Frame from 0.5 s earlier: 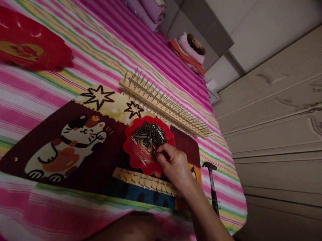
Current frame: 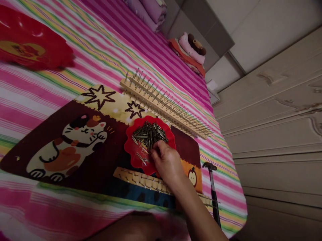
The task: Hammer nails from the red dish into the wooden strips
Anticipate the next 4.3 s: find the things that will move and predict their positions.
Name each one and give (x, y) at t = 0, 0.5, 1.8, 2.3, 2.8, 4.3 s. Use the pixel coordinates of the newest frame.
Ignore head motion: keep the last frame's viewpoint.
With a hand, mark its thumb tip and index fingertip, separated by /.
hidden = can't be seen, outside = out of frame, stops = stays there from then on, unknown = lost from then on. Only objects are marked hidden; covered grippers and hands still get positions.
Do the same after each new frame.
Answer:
right hand: (154, 151)/(152, 152) (154, 150)/(152, 149) (152, 157)/(144, 156) (150, 152)/(141, 150) (176, 156)/(168, 153) (161, 159)/(157, 156)

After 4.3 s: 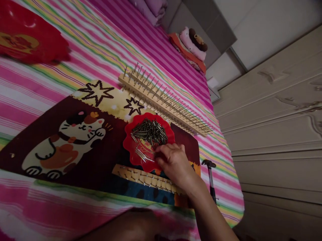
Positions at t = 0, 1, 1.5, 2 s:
thin metal nail: hidden (155, 150) (167, 166) hidden
right hand: (161, 156)/(156, 153) (160, 153)/(157, 153) (170, 168)/(166, 168) unknown

